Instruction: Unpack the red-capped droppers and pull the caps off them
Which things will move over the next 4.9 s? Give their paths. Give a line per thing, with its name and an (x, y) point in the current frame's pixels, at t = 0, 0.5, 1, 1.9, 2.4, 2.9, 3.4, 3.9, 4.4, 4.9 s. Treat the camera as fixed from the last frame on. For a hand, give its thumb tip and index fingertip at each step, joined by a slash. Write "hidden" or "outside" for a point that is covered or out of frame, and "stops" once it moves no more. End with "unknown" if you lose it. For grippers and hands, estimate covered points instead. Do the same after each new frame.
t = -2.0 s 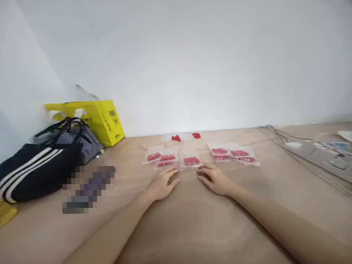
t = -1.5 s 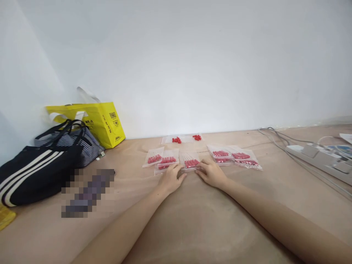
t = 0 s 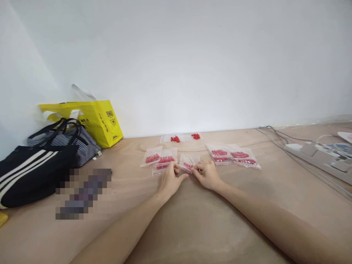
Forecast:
clear zip bag: (187, 164) (188, 162) (188, 162) (193, 177) (192, 179) (184, 177) (183, 175) stops
bunch of red-capped droppers: hidden hidden hidden hidden hidden hidden hidden (187, 173) (201, 167) (205, 170)
left hand: (187, 174)/(181, 170) (185, 170)/(187, 173) (188, 174)/(189, 177) (190, 193)/(199, 189) (187, 182)/(190, 176) (181, 183)/(182, 175) (178, 180)/(180, 172) (178, 180)/(179, 172) (175, 178)/(177, 171) (174, 178)/(177, 171)
right hand: (193, 168)/(195, 175) (191, 171)/(191, 175) (192, 169)/(193, 173) (200, 173)/(189, 173) (206, 198)/(208, 191) (196, 177)/(191, 178) (190, 183)/(191, 173) (187, 181)/(189, 175) (202, 170)/(204, 167) (207, 165)/(211, 166)

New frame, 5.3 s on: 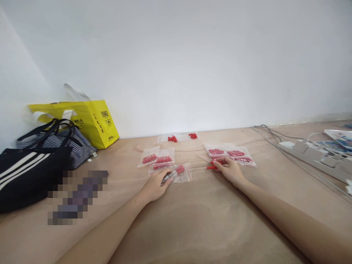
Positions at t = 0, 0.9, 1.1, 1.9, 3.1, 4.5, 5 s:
bunch of red-capped droppers: (208, 165) (201, 163) (201, 162) (201, 159) (198, 159) (200, 158) (200, 158)
bunch of red-capped droppers: (177, 172) (177, 172) (177, 172) (177, 172) (177, 172) (187, 172) (210, 147)
right hand: (214, 162)/(216, 163) (205, 168)/(203, 167) (204, 168)/(204, 167) (206, 159)/(208, 162) (200, 159)/(201, 160) (189, 174)/(187, 174) (212, 148)/(212, 146)

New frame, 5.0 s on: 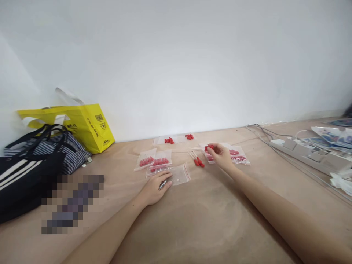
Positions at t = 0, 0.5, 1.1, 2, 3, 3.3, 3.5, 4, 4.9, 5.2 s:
clear zip bag: (177, 176) (179, 176) (174, 183) (139, 176) (132, 182) stops
clear zip bag: (161, 158) (161, 158) (161, 158) (177, 166) (183, 171) (183, 171) (184, 170) (186, 173) (185, 189) (183, 189)
bunch of red-capped droppers: (206, 148) (193, 156) (198, 160) stops
left hand: (170, 183)/(173, 176) (172, 184)/(174, 176) (165, 192)/(168, 182) (140, 177)/(141, 172) (183, 182)/(184, 186) (185, 184)/(183, 185) (187, 186)/(184, 186) (188, 181)/(195, 174) (187, 175)/(192, 181) (184, 174)/(190, 179)
right hand: (208, 148)/(208, 147) (192, 162)/(188, 161) (199, 157)/(198, 158) (189, 170)/(187, 172) (197, 180)/(192, 181) (196, 180)/(189, 183) (192, 181)/(188, 184) (199, 173)/(197, 178) (193, 178)/(194, 182) (195, 176)/(195, 182)

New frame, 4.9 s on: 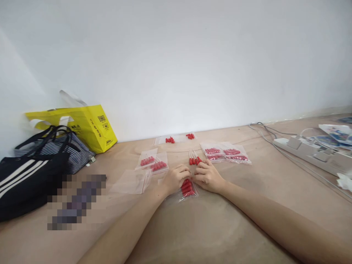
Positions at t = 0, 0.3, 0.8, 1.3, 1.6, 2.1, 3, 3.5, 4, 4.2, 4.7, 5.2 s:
clear zip bag: (184, 188) (182, 188) (184, 188) (184, 184) (184, 185) (182, 183) (181, 182) stops
bunch of red-capped droppers: hidden hidden hidden hidden hidden hidden hidden hidden (187, 177) (190, 175) (196, 175) (215, 148)
left hand: (187, 175)/(191, 180) (183, 174)/(189, 179) (184, 200)/(183, 176) (183, 196)/(183, 171) (184, 195)/(185, 171) (183, 191)/(184, 179) (181, 188)/(180, 175) stops
right hand: (193, 177)/(193, 181) (195, 176)/(195, 181) (194, 179)/(191, 181) (193, 179)/(189, 181) (190, 176)/(193, 184) (192, 178)/(189, 177) (190, 178)/(185, 172) (189, 188)/(184, 179) (188, 187)/(187, 183) (190, 182)/(190, 180) (198, 175)/(198, 174) (216, 148)/(217, 149)

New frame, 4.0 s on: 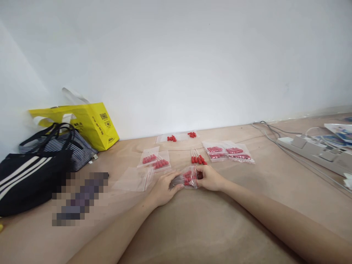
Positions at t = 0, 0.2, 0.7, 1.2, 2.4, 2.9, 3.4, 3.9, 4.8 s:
bunch of red-capped droppers: (189, 175) (192, 173) (198, 173) (218, 146) (205, 157) (205, 157) (205, 157) (205, 157) hidden
bunch of red-capped droppers: hidden (187, 179) (187, 179) (187, 179) (187, 179) (187, 180) (193, 177) (202, 170) (197, 156)
left hand: (183, 185)/(183, 174) (183, 185)/(183, 175) (183, 185)/(182, 175) (182, 185)/(182, 175) (180, 182)/(184, 175) (181, 185)/(183, 175) (180, 184)/(183, 175) (180, 184)/(182, 172) (175, 179)/(173, 171)
right hand: (190, 185)/(189, 181) (192, 180)/(192, 178) (200, 173)/(200, 172) (218, 147)/(219, 147) (194, 179)/(192, 178) (191, 187)/(191, 178) (195, 185)/(195, 181) (201, 178)/(196, 171) (199, 154)/(196, 153)

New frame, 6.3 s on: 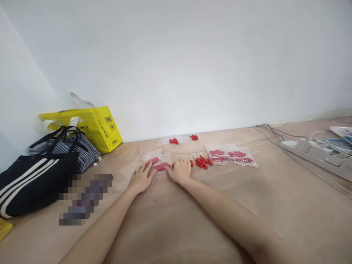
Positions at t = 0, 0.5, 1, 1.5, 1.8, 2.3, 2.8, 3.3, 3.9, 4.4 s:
clear zip bag: (163, 164) (180, 175) (185, 178) (185, 174) (182, 171) (181, 171) (181, 170) (182, 173) (180, 181) (184, 182)
left hand: (155, 171)/(152, 162) (154, 169)/(151, 161) (190, 194)/(185, 190) (186, 189)/(186, 192) (184, 184)/(182, 188) (188, 180)/(184, 186) (188, 181)/(193, 179) (186, 181)/(187, 179) (184, 190)/(185, 181) (182, 188)/(185, 181)
right hand: (166, 167)/(173, 168) (190, 175)/(193, 179) (195, 184)/(196, 174) (193, 176)/(193, 170) (192, 180)/(192, 168) (192, 181)/(191, 169) (193, 182)/(191, 167) (194, 182)/(192, 170) (190, 183)/(189, 180) (190, 180)/(189, 180)

